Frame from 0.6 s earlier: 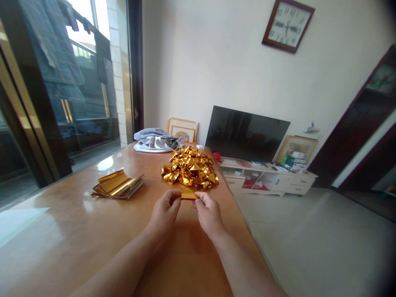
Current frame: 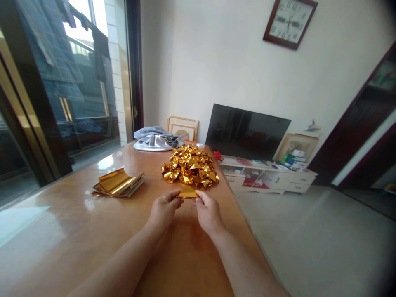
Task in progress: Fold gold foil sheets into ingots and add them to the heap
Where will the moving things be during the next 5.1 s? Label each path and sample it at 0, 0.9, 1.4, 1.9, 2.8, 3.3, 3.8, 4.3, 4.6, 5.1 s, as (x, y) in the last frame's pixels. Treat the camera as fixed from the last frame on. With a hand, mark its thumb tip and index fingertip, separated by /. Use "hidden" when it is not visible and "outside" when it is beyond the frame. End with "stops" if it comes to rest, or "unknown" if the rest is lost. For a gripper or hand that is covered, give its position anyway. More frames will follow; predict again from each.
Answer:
gold foil ingot: (188, 193) (187, 194) (186, 195) (185, 194) (186, 196) (186, 196) (184, 196) (185, 198) (179, 200) (181, 209)
left hand: (185, 198)/(184, 192) (183, 198)/(184, 194) (181, 199)/(183, 195) (181, 200)/(183, 195) (181, 201)/(185, 197) (182, 201)/(186, 196) (180, 201)/(184, 196) (180, 194)/(182, 197) (175, 195)/(178, 200) (179, 201)/(178, 207)
right hand: (196, 199)/(193, 191) (194, 200)/(191, 191) (196, 200)/(190, 198) (197, 200)/(192, 199) (196, 202)/(192, 200) (196, 200)/(192, 201) (196, 202)/(190, 201) (194, 199)/(192, 205) (193, 200)/(190, 197) (188, 219)/(185, 214)

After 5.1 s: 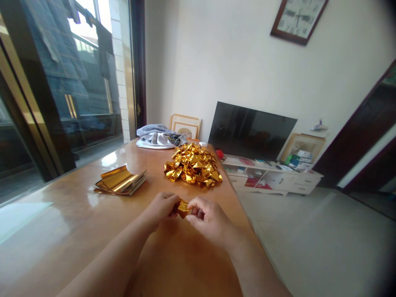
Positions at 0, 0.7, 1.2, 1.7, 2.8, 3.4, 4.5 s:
gold foil ingot: (183, 209) (182, 206) (183, 203) (185, 201) (190, 194) (192, 195) (191, 198)
left hand: (181, 200)/(180, 207) (180, 197)/(179, 205) (181, 195)/(179, 205) (181, 191)/(184, 194) (184, 200)/(192, 192) (186, 203)/(191, 196) unknown
right hand: (190, 219)/(187, 214) (192, 215)/(190, 218) (195, 212)/(190, 212) (195, 203)/(195, 213) (202, 200)/(195, 193) (203, 200)/(200, 203) (204, 201)/(204, 207)

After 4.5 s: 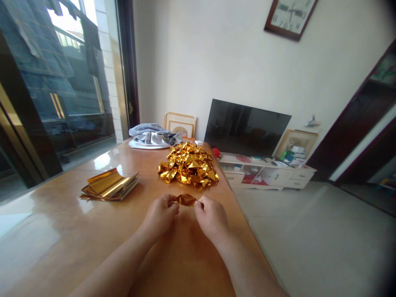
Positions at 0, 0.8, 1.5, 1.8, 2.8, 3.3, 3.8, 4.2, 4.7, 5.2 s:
gold foil ingot: (186, 200) (188, 202) (185, 204) (185, 202) (186, 200) (182, 195) (182, 189) (182, 187) (184, 190) (183, 187)
right hand: (200, 203)/(200, 210) (201, 204)/(201, 211) (198, 206)/(198, 213) (199, 205)/(199, 212) (198, 207)/(194, 212) (194, 206)/(192, 194) (189, 205)/(190, 194) (186, 203)/(190, 182) (184, 199)/(183, 187) (187, 195)/(188, 183)

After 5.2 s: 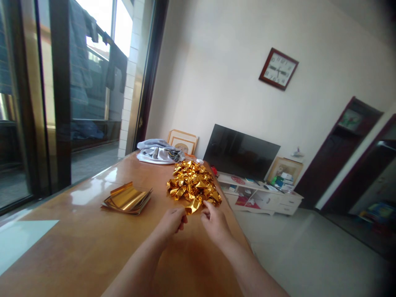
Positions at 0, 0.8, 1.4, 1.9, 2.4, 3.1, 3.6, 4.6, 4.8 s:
gold foil ingot: (195, 205) (203, 194) (201, 190) (212, 201) stops
gold foil sheet with white back: (129, 198) (129, 198) (129, 198) (129, 198) (129, 198) (133, 199) (132, 198) (152, 187) (157, 185)
right hand: (203, 213)/(202, 202) (204, 193)/(204, 194) (202, 180)/(203, 181) (214, 200)/(212, 206) (206, 216)/(206, 228) (200, 223)/(204, 235) (198, 228)/(203, 236) (200, 225)/(205, 235) (201, 225)/(204, 234)

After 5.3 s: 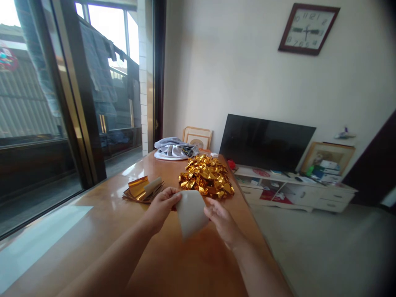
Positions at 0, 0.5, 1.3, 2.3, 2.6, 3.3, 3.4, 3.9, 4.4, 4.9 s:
gold foil sheet with white back: (192, 212) (194, 227) (199, 222) stops
left hand: (182, 195)/(181, 199) (183, 209)/(184, 203) (190, 239)/(191, 240) (190, 231)/(187, 238) (190, 227)/(187, 237) (191, 230)/(185, 236) (191, 230)/(185, 236) (191, 232)/(185, 237) (192, 232)/(198, 231) (193, 233)/(207, 239)
right hand: (206, 208)/(204, 200) (204, 224)/(202, 211) (210, 221)/(207, 221) (211, 235)/(214, 239) (210, 235)/(214, 238) (210, 235)/(214, 237) (210, 235)/(214, 237) (209, 235)/(214, 237) (209, 235)/(217, 235) (217, 231)/(222, 232)

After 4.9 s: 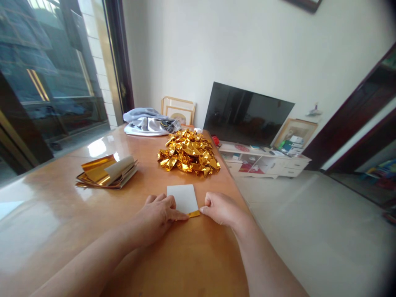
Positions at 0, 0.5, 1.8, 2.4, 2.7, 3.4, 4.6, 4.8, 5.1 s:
gold foil sheet with white back: (183, 200) (183, 201) (177, 203) (176, 203) (176, 203) (179, 203) (174, 193) (163, 175) (178, 197)
left hand: (175, 216)/(191, 220) (176, 218)/(190, 220) (162, 220)/(172, 221) (162, 218)/(172, 221) (164, 218)/(170, 222) (165, 218)/(170, 219) (171, 200)/(170, 196) (166, 197)/(163, 198) (171, 209)/(172, 213)
right hand: (202, 210)/(207, 209) (202, 227)/(198, 227) (189, 222)/(183, 217) (175, 227)/(180, 216) (174, 229)/(182, 214) (205, 216)/(212, 217) (181, 215)/(182, 210) (188, 208)/(189, 204) (204, 196)/(202, 194)

